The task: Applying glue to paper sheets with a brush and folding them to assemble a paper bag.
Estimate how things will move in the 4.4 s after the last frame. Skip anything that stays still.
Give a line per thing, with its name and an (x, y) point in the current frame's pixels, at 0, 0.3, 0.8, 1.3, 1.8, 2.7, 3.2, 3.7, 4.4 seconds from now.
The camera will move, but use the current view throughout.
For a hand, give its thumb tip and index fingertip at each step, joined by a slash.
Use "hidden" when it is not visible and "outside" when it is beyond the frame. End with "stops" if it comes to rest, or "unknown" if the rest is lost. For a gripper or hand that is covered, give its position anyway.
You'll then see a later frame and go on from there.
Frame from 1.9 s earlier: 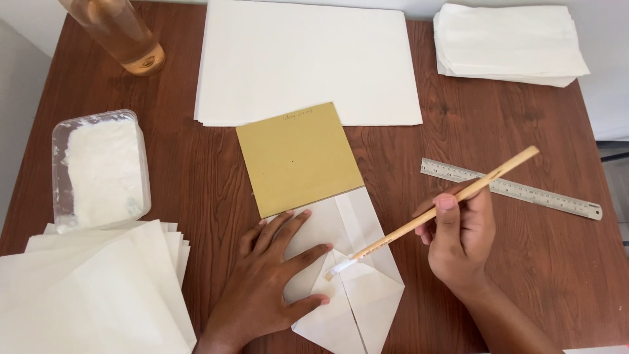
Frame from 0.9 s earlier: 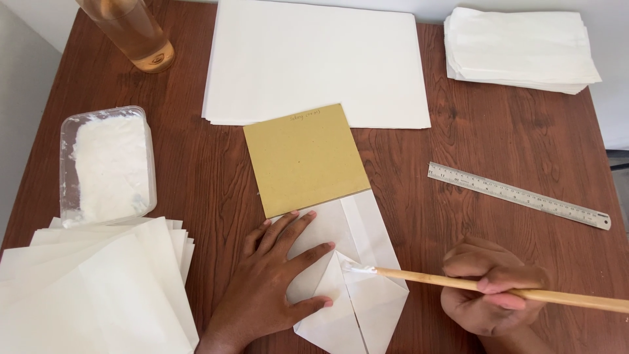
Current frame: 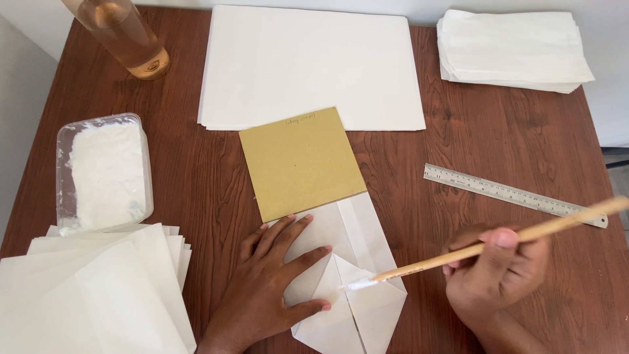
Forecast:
wooden glue brush: (484, 248) (474, 237) (486, 243) (442, 229) (483, 232) (122, 69) (64, 135) stops
white folded paper bag: (338, 269) (338, 269) (338, 269) (338, 269) (338, 269) hidden hidden (330, 269) (328, 281)
right hand: (503, 235)/(486, 238) (480, 228)/(475, 233) (506, 226)/(495, 233) (460, 214)/(453, 224) (504, 223)/(492, 228) outside/(29, 87) (80, 196)/(87, 163) (358, 318)/(362, 290) (327, 345)/(330, 304)

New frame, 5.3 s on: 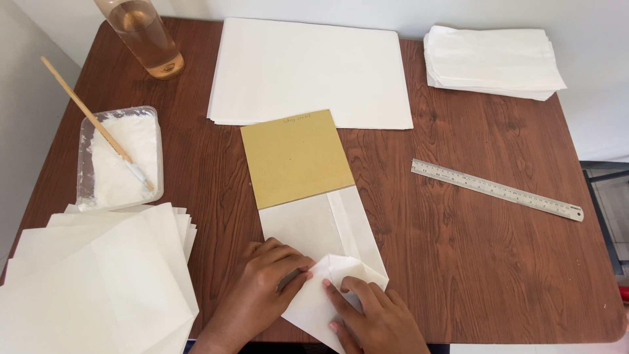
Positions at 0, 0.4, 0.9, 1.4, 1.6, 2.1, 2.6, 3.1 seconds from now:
left hand: (309, 272)/(311, 271) (309, 272)/(313, 273) (312, 278)/(305, 278) (310, 278)/(309, 277) (310, 279)/(309, 277) (295, 282)/(289, 286) (281, 308)/(304, 284) (327, 341)/(317, 286)
right hand: (331, 322)/(326, 281) (355, 266)/(339, 247) (354, 271)/(340, 260) (347, 293)/(333, 287) (346, 294)/(334, 291) (341, 307)/(332, 296) (345, 315)/(338, 301) (344, 324)/(336, 297)

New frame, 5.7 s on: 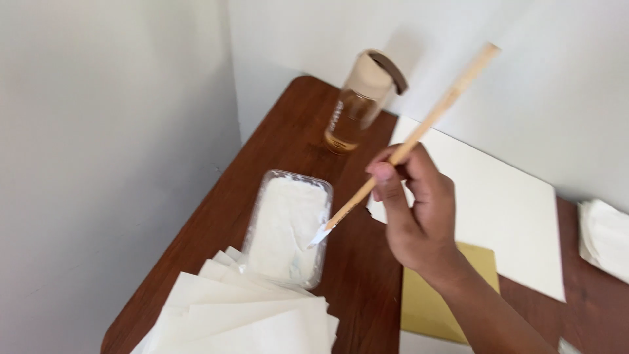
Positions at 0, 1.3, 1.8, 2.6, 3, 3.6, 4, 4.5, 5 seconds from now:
wooden glue brush: (405, 148) outside outside outside outside outside outside outside outside
white folded paper bag: (432, 345) outside outside (436, 332) (425, 329) stops
yellow-brown cardboard template: (442, 295) (442, 295) (492, 287) (449, 226) stops
right hand: (387, 169)/(378, 178) outside outside outside outside outside outside outside outside

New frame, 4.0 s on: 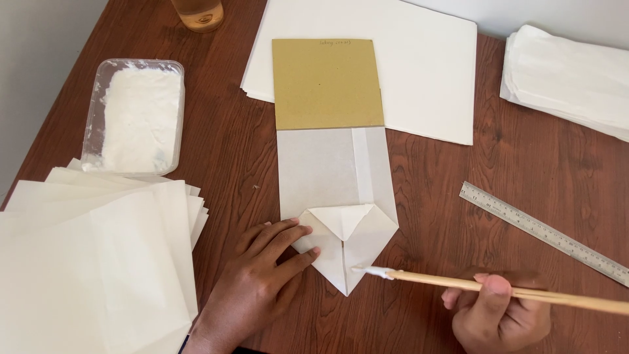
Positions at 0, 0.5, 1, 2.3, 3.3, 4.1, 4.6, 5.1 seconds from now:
wooden glue brush: (489, 288) (426, 332) (437, 319) (487, 316) (506, 308) (466, 120) (128, 42) (120, 77)
left hand: (296, 264)/(314, 253) (296, 263)/(313, 253) (297, 264)/(315, 252) (299, 262)/(317, 251) (302, 263)/(319, 253) (302, 306)/(313, 281) unknown
right hand: (502, 283)/(486, 284) (455, 341)/(441, 343) (467, 339)/(446, 317) (495, 326)/(475, 303) (484, 309)/(471, 291) (426, 127)/(421, 129) (61, 26)/(96, 46) (233, 144)/(225, 117)

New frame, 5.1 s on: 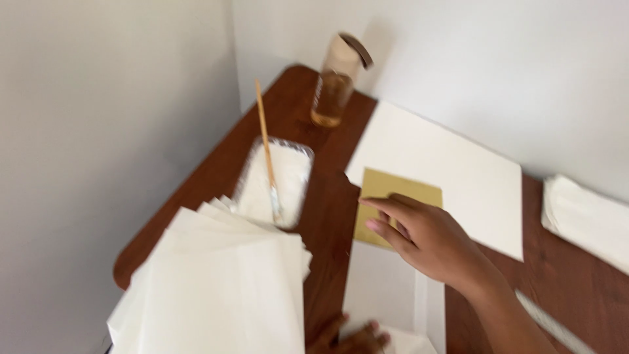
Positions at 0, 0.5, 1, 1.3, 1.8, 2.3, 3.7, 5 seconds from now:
white folded paper bag: (393, 310) (384, 325) outside outside outside outside outside (382, 349)
left hand: outside/(377, 349) outside outside outside outside outside outside outside
right hand: (371, 224)/(358, 202) outside outside outside outside outside outside outside

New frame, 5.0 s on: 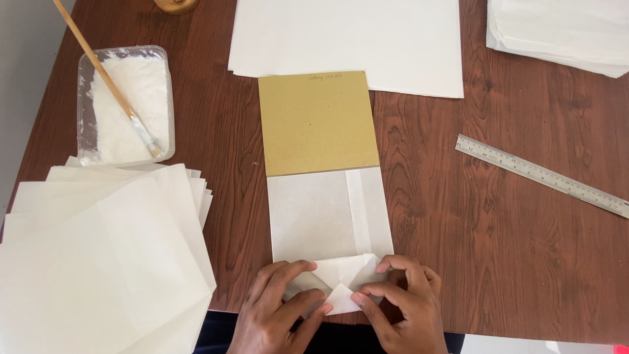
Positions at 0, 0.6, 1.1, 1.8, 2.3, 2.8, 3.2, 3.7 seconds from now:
left hand: (328, 301)/(321, 298) (332, 284)/(321, 286) (341, 279)/(317, 289) (340, 278)/(324, 262) (341, 277)/(326, 258) (335, 276)/(326, 259) (321, 296)/(345, 274) (328, 324)/(342, 306)
right hand: (356, 296)/(360, 298) (357, 285)/(362, 285) (354, 284)/(362, 288) (363, 297)/(392, 255) (359, 302)/(414, 213) (331, 290)/(375, 213) (348, 282)/(364, 260) (363, 321)/(368, 296)

